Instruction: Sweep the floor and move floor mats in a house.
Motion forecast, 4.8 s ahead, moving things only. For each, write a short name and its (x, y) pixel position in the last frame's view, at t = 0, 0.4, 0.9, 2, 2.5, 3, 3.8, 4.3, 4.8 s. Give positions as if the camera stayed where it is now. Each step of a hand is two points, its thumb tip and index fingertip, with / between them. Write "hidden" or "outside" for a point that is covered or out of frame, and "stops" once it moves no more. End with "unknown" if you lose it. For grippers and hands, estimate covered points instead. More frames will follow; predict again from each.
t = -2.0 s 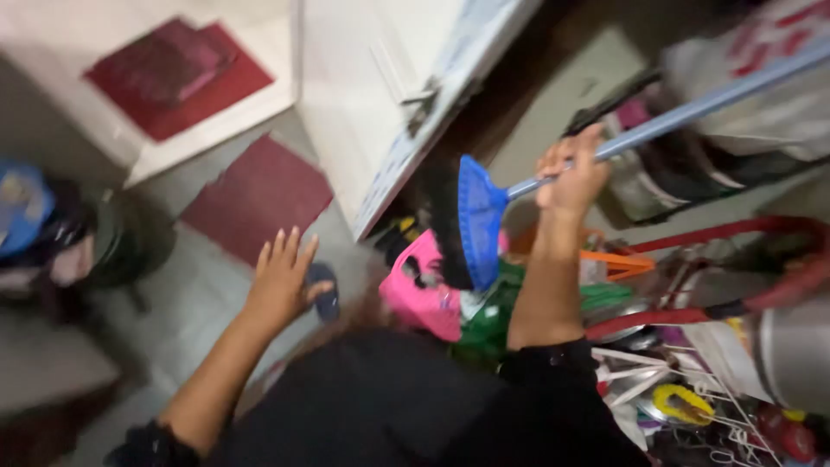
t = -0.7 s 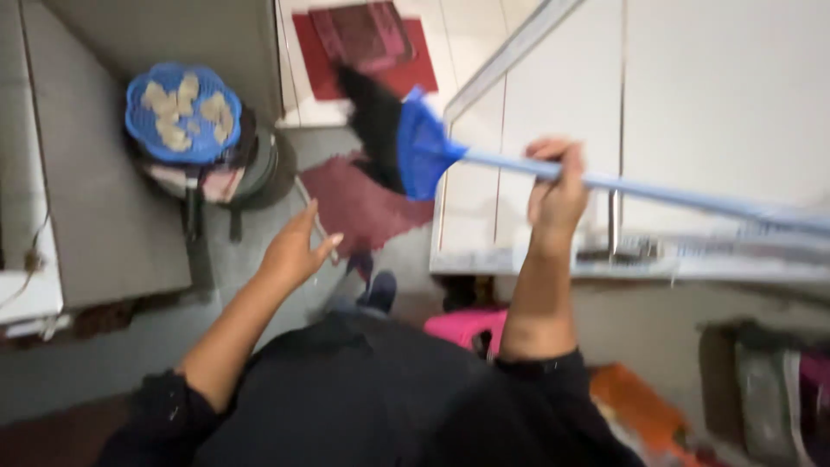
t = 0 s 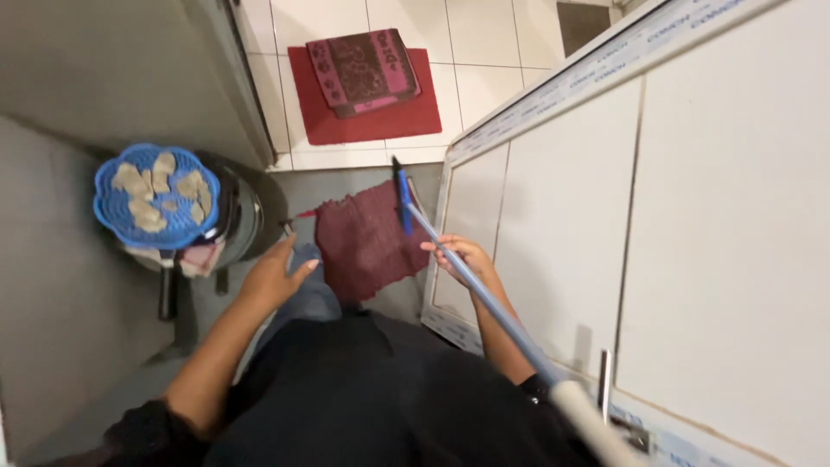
blue broom with black bristles: (438, 244) (443, 115) (454, 109) (425, 94) (432, 83) (427, 81) (441, 57) (444, 47) (427, 50)
stack of pink-brown patterned mat and red mat: (364, 86) (364, 86) (364, 86) (364, 86) (363, 83) (358, 93) outside outside outside
left hand: (315, 265)/(292, 234) (334, 119)/(317, 94) (355, 81)/(337, 78) (339, 110)/(329, 116) (341, 107)/(326, 111) (322, 126)/(316, 128) outside outside outside
right hand: (454, 242)/(441, 235) (454, 131)/(455, 125) (472, 164)/(480, 144) (433, 147)/(440, 149) (438, 138)/(444, 139) (435, 132)/(440, 134) (450, 119)/(455, 125) (460, 120)/(463, 131) (468, 124)/(467, 136)

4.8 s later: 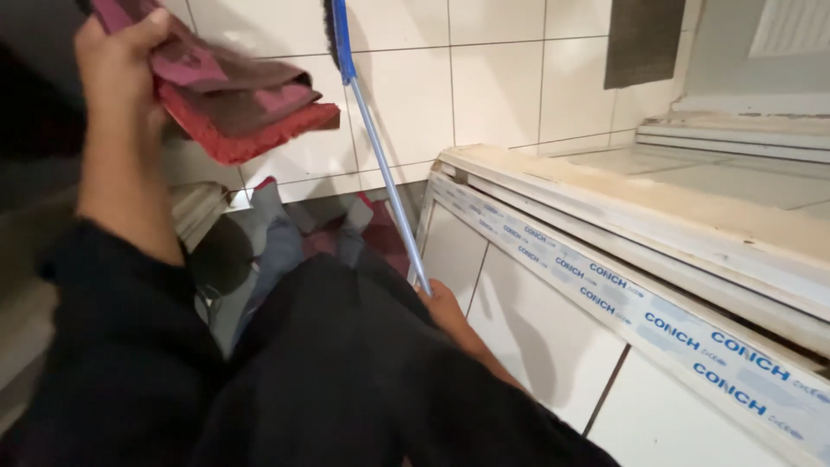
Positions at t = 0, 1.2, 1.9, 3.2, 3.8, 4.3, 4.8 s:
blue broom with black bristles: (377, 153) (318, 181) (308, 159) (341, 203) (371, 220) (361, 223) (373, 135)
stack of pink-brown patterned mat and red mat: (220, 91) (41, 276) (49, 269) (112, 274) (110, 250) (145, 241) (179, 237)
left hand: (160, 18)/(148, 2) (71, 248)/(66, 230) (93, 261)/(87, 244) (128, 258)/(125, 245) (139, 251)/(132, 234) (163, 240)/(153, 224) (188, 232)/(181, 216)
right hand: (415, 282)/(415, 285) (380, 248)/(370, 220) (361, 220)/(358, 199) (363, 249)/(368, 239) (415, 273)/(411, 260) (412, 292)/(409, 269) (401, 199)/(401, 181)

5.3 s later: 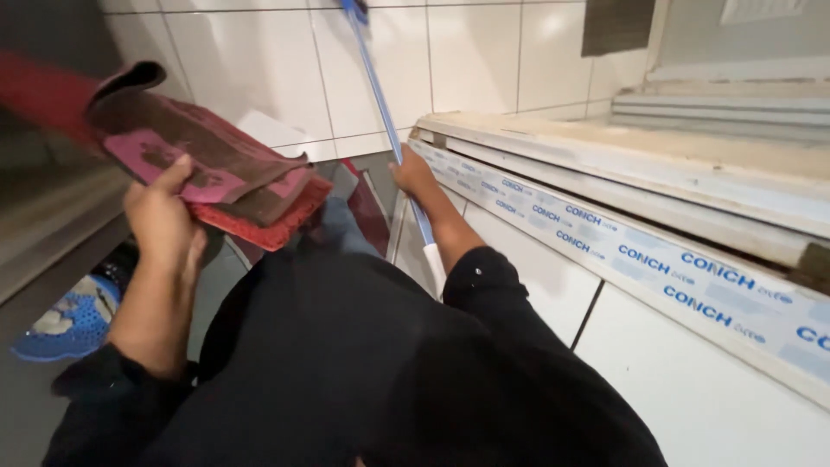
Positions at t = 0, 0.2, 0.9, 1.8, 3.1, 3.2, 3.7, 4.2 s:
blue broom with black bristles: (383, 106) (425, 143) (426, 147) (485, 107) (318, 25) (358, 43) (334, 25) (470, 42)
stack of pink-brown patterned mat and red mat: (195, 153) (189, 145) (213, 135) (251, 128) (240, 150) (242, 146) (284, 122) (325, 106)
left hand: (183, 159)/(172, 141) (189, 154)/(179, 132) (236, 142)/(228, 124) (288, 133)/(284, 121) (268, 161)/(264, 156) (272, 160)/(271, 153) (317, 144)/(316, 142) (295, 125)/(295, 122)
right hand: (391, 164)/(399, 147) (427, 213)/(440, 193) (425, 208)/(429, 194) (458, 146)/(459, 144) (337, 80)/(341, 83) (377, 108)/(375, 105) (347, 63)/(351, 67) (459, 111)/(461, 84)

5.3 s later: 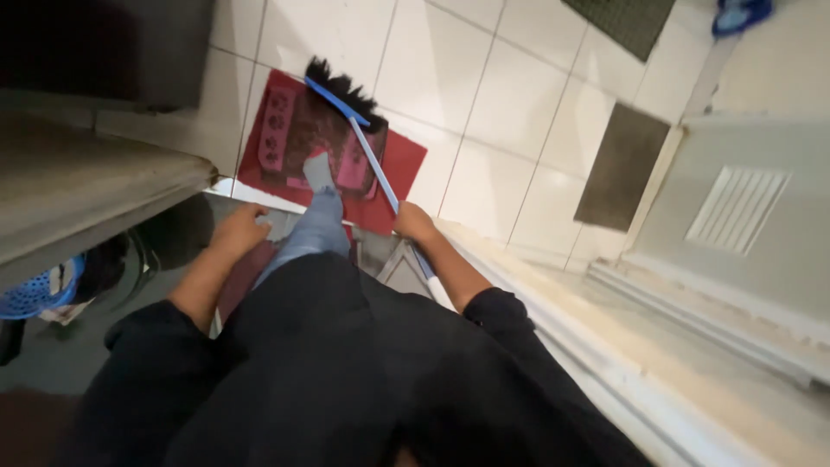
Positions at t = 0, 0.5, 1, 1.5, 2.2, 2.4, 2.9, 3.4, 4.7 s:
blue broom with black bristles: (376, 169) (380, 137) (413, 37) (448, 50) (359, 10) (376, 20) outside (393, 14) (171, 136)
left hand: (269, 222)/(262, 209) (265, 170)/(256, 160) (274, 183)/(261, 181) (392, 192)/(378, 193) (300, 237)/(286, 234) (285, 233)/(271, 227) (317, 213)/(306, 208) (341, 199)/(327, 194) (290, 309)/(277, 305)
right hand: (399, 219)/(398, 212) (431, 200)/(425, 187) (480, 100)/(471, 85) (539, 72)/(513, 65) (406, 52)/(408, 51) (438, 65)/(438, 57) (437, 37)/(441, 33) (467, 37)/(466, 35) (253, 151)/(243, 142)

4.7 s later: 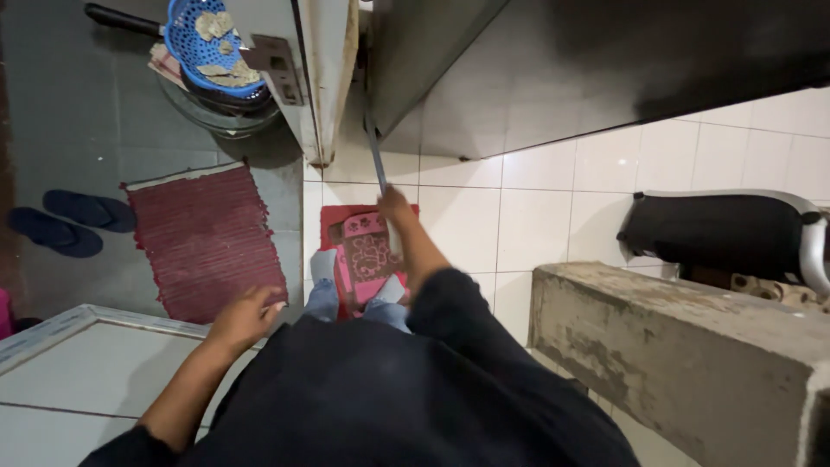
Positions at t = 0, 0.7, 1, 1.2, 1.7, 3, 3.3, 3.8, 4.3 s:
blue broom with black bristles: (376, 156) (381, 164) (388, 226) (403, 236) (433, 255) (502, 337) (562, 309) (515, 361) (490, 379)
left hand: (281, 305)/(278, 289) (302, 291)/(302, 277) (306, 286)/(306, 270) (314, 274)/(316, 259) (333, 276)/(332, 262) (456, 310)/(459, 296) (477, 303)/(480, 293) (506, 274)/(510, 265) (527, 275)/(531, 269)
right hand: (381, 215)/(385, 206) (394, 216)/(394, 207) (430, 317)/(426, 309) (449, 345)/(452, 329) (474, 345)/(477, 326) (536, 427)/(530, 405) (543, 384)/(544, 377) (498, 432)/(500, 426) (467, 461)/(466, 446)

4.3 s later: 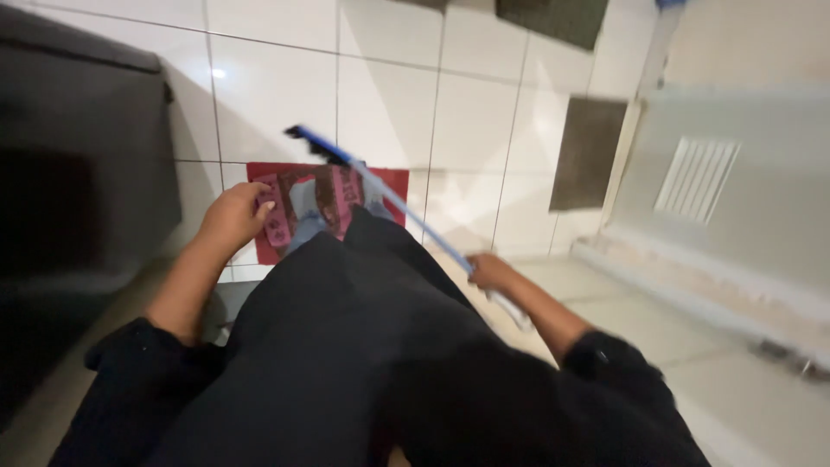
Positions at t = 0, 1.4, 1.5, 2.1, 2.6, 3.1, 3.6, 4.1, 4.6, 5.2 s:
blue broom with black bristles: (410, 215) (487, 212) (480, 197) (641, 283) (572, 213) (637, 216) (667, 216) (611, 251) (616, 259) (610, 260)
left hand: (271, 204)/(266, 189) (430, 224)/(427, 206) (441, 226)/(436, 211) (476, 213)/(470, 200) (517, 163)/(513, 149) (605, 147)/(603, 136) (621, 164)/(615, 152) (618, 160)/(612, 152) (619, 141)/(615, 133) (623, 141)/(620, 137)
right hand: (468, 278)/(461, 263) (513, 274)/(511, 275) (504, 253)/(504, 258) (640, 309)/(639, 318) (583, 275)/(577, 277) (608, 291)/(606, 291) (644, 252)/(644, 248) (591, 282)/(587, 281) (587, 284)/(587, 285) (599, 313)/(589, 310)

